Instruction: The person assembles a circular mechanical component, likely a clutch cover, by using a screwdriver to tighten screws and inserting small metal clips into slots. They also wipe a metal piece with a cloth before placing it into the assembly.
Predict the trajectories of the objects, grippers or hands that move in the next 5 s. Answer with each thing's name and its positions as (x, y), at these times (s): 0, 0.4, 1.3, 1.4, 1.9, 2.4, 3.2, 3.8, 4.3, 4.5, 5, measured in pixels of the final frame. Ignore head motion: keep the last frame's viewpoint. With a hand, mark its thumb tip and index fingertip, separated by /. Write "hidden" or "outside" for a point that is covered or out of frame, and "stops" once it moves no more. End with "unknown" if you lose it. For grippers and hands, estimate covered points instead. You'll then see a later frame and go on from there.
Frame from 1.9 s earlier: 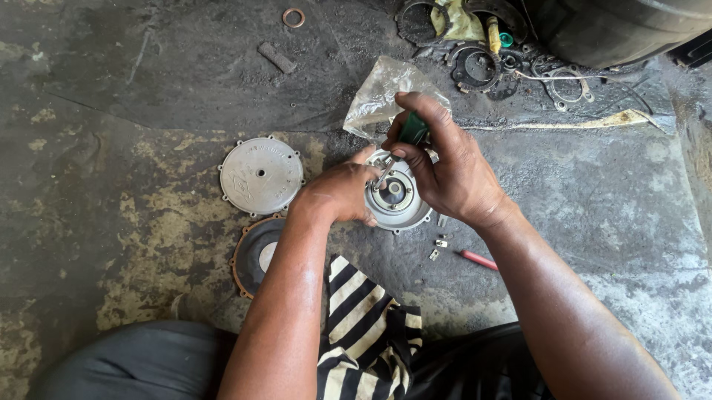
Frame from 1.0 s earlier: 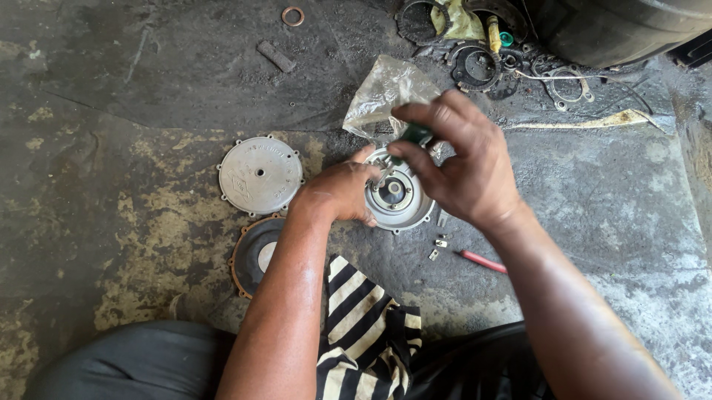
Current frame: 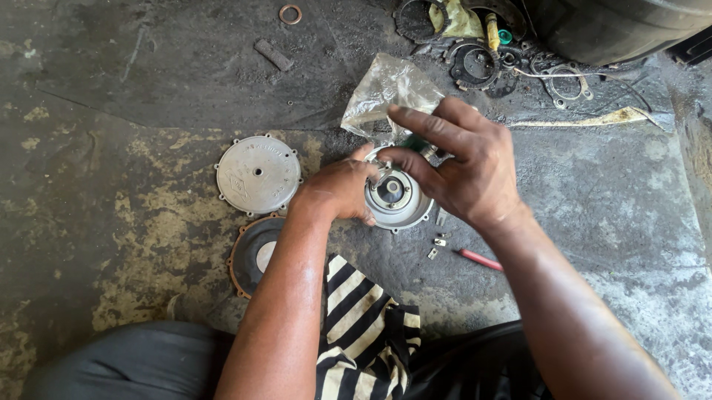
right hand: (391, 164)/(397, 112) (390, 172)/(392, 122) (398, 154)/(404, 102) (383, 157)/(400, 100) (386, 150)/(399, 99) (389, 164)/(388, 108) (395, 157)/(392, 111) (390, 156)/(389, 105) (393, 157)/(376, 115) (391, 157)/(386, 121) (393, 159)/(380, 112)

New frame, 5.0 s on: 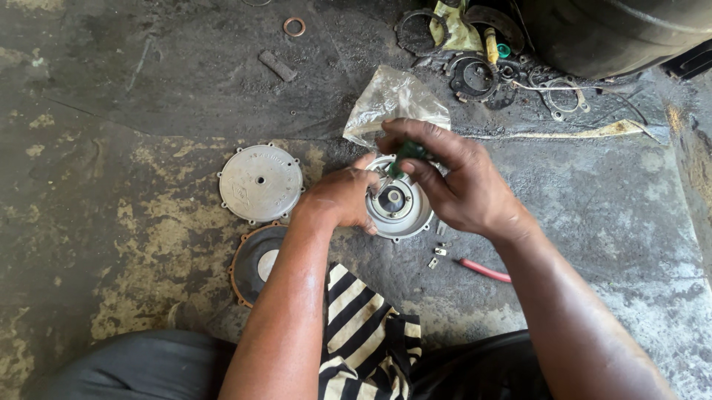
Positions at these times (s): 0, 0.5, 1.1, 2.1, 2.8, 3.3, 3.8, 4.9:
green-handled screwdriver: (402, 162) (396, 163) (390, 162) (395, 162) (405, 163) (399, 158) (400, 153) (421, 146)
left hand: (370, 237)/(373, 197) (369, 236)/(374, 189) (375, 237)/(377, 163) (376, 241)/(379, 153) (378, 244)/(382, 151) (378, 245)/(378, 153) (380, 245)/(382, 150) (375, 198)/(398, 167)
right hand: (395, 169)/(382, 123) (393, 177)/(373, 138) (370, 181)/(379, 147) (400, 110)/(394, 152) (432, 97)/(421, 139) (411, 100)/(400, 141) (416, 116)/(404, 163) (416, 160)/(453, 87)

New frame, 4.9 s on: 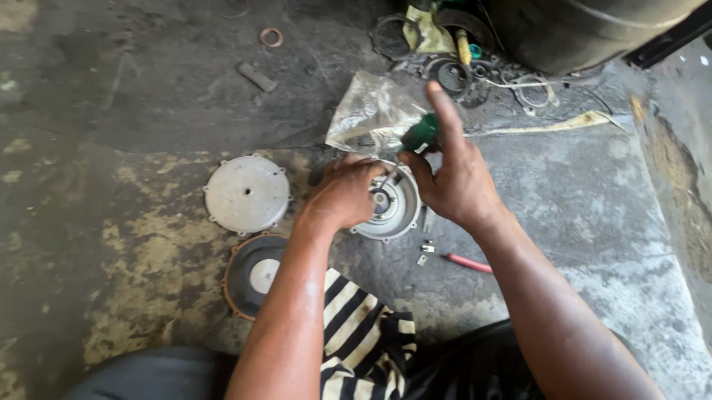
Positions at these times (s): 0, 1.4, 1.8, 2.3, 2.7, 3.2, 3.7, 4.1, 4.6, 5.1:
left hand: (368, 196)/(388, 165) (390, 176)/(386, 156) (416, 163)/(399, 154) (414, 150)/(403, 133) (415, 155)/(410, 132) (412, 150)/(413, 136) (409, 149)/(414, 136) (416, 148)/(409, 137) (409, 148)/(408, 127) (412, 149)/(412, 134)
right hand: (406, 157)/(437, 86) (386, 154)/(404, 88) (398, 143)/(400, 112) (398, 136)/(392, 96) (403, 146)/(410, 110) (395, 147)/(399, 108) (417, 139)/(402, 101) (411, 142)/(403, 104) (410, 140)/(400, 90) (415, 140)/(402, 110)

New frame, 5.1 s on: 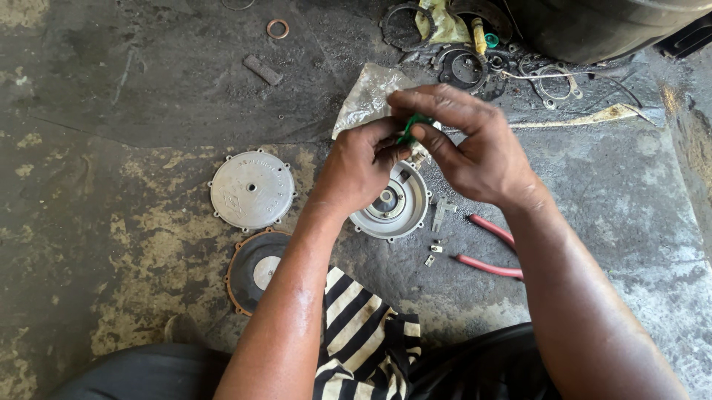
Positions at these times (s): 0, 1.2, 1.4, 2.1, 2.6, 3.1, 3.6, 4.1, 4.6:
green-handled screwdriver: (409, 132) (429, 136) (413, 143) (400, 139) (410, 138) (399, 149) (392, 151) (389, 151) (410, 160)
left hand: (411, 147)/(411, 130) (405, 147)/(407, 142) (409, 155)/(408, 143) (391, 226)/(384, 140) (385, 246)/(385, 154) (381, 251)/(382, 152) (379, 249)/(382, 152) (376, 252)/(383, 163) (365, 246)/(385, 200)
right hand: (408, 139)/(396, 106) (410, 133)/(408, 93) (406, 128)/(396, 105) (403, 138)/(382, 105) (404, 130)/(409, 98) (408, 78)/(412, 129) (430, 70)/(409, 110) (389, 167)/(395, 120) (405, 164)/(414, 117)

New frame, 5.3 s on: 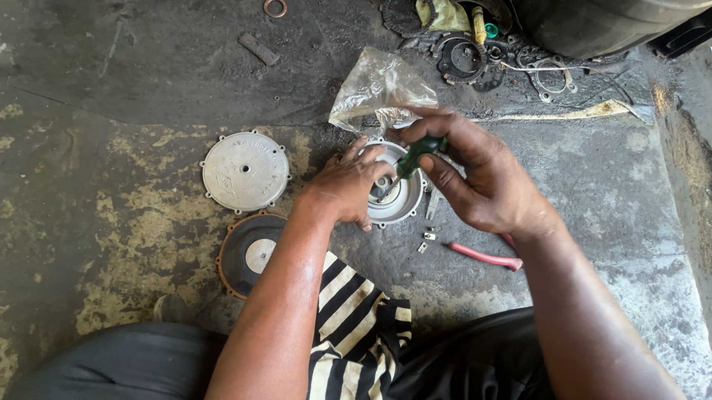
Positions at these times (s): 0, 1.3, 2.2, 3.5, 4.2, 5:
green-handled screwdriver: (412, 160) (428, 162) (424, 168) (427, 168) (421, 167) (418, 170)
left hand: (364, 233)/(392, 175) (368, 239)/(379, 133) stops
right hand: (419, 167)/(410, 138) (410, 182)/(412, 142) (421, 176)/(406, 139) (431, 183)/(423, 132) (430, 186)/(415, 136) (424, 184)/(407, 145)

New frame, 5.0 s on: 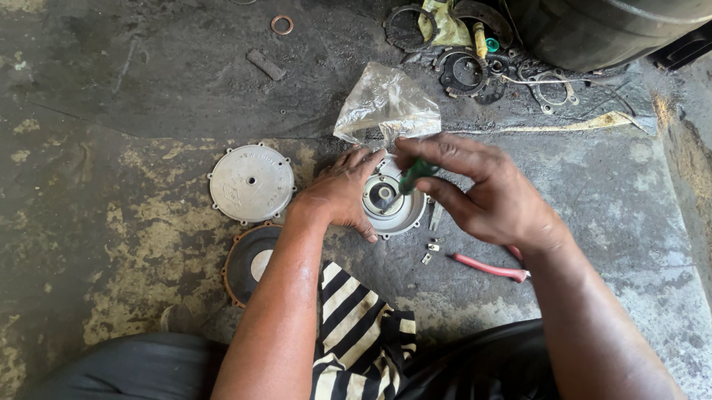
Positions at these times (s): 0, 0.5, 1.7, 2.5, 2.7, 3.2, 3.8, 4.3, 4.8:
green-handled screwdriver: (411, 179) (412, 176) (421, 177) (423, 167) (409, 172) (410, 177) (415, 168) (401, 180) (409, 177)
left hand: (369, 248)/(378, 146) (369, 246)/(378, 146) (369, 246)/(379, 146) (368, 247)/(378, 146) (370, 246)/(379, 146) (370, 246)/(380, 149) (371, 245)/(390, 206) (370, 245)/(391, 200) (373, 248)/(384, 155)
right hand: (416, 192)/(400, 155) (402, 191)/(396, 161) (418, 180)/(407, 134) (405, 174)/(413, 148) (409, 179)/(400, 140) (387, 184)/(389, 149) (414, 148)/(420, 127) (411, 181)/(395, 171) (432, 133)/(405, 166)

